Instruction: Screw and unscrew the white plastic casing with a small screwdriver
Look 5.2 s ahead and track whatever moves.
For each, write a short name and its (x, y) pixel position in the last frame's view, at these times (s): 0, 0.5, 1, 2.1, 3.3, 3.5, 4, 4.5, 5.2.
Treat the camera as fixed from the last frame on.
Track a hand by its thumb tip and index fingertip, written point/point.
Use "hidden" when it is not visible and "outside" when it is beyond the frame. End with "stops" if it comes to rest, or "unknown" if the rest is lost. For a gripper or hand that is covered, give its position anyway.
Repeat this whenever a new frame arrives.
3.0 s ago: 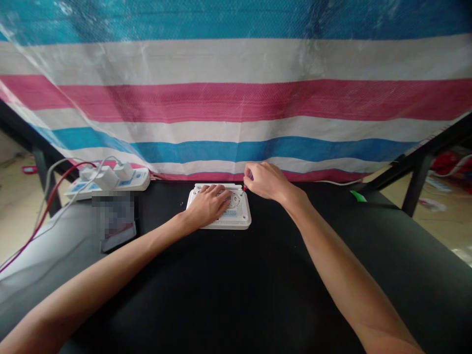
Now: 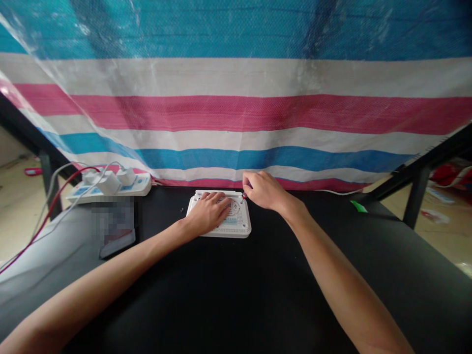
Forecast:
left hand: (231, 210)/(232, 203) (231, 210)/(233, 203) (231, 210)/(232, 203) (231, 210)/(233, 203) (224, 224)/(226, 208) (223, 228)/(226, 210) stops

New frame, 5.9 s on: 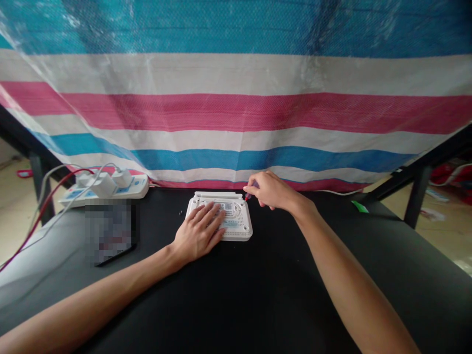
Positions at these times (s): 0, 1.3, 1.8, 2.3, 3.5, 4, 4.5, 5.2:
right hand: (244, 187)/(249, 194) (243, 185)/(243, 189) (243, 186)/(244, 183) (242, 183)/(251, 190) (242, 183)/(245, 186) (247, 185)/(244, 186) (247, 184)/(246, 188) (246, 183)/(243, 186)

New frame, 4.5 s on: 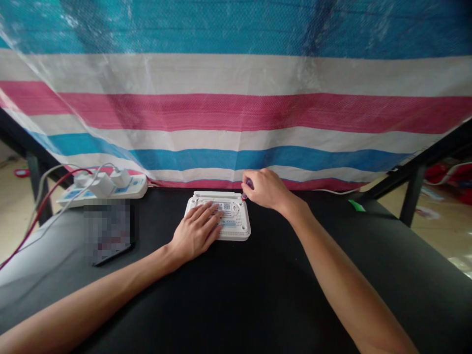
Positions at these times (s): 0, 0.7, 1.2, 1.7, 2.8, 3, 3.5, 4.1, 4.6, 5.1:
small purple-handled screwdriver: (246, 190) (246, 195) (246, 191) (246, 192) (248, 192) (246, 192) (248, 190) (254, 182) (243, 186) (235, 188)
white plastic router casing: (218, 216) (218, 217) (218, 217) (217, 217) (217, 217) (217, 217) (217, 217) (218, 216) (228, 216) (227, 216)
left hand: (220, 228)/(224, 213) (220, 228)/(224, 214) (219, 229)/(223, 214) (220, 228)/(224, 213) (219, 228)/(224, 213) (219, 228)/(224, 214) (219, 228)/(224, 214) (220, 233)/(223, 217) (211, 226)/(222, 222) (192, 209)/(195, 203)
right hand: (245, 184)/(245, 187) (244, 183)/(241, 186) (240, 186)/(239, 184) (243, 184)/(242, 187) (248, 189)/(242, 189) (243, 183)/(241, 189) (241, 194)/(245, 201) (247, 184)/(248, 191) (233, 187)/(234, 191) (227, 192)/(226, 194)

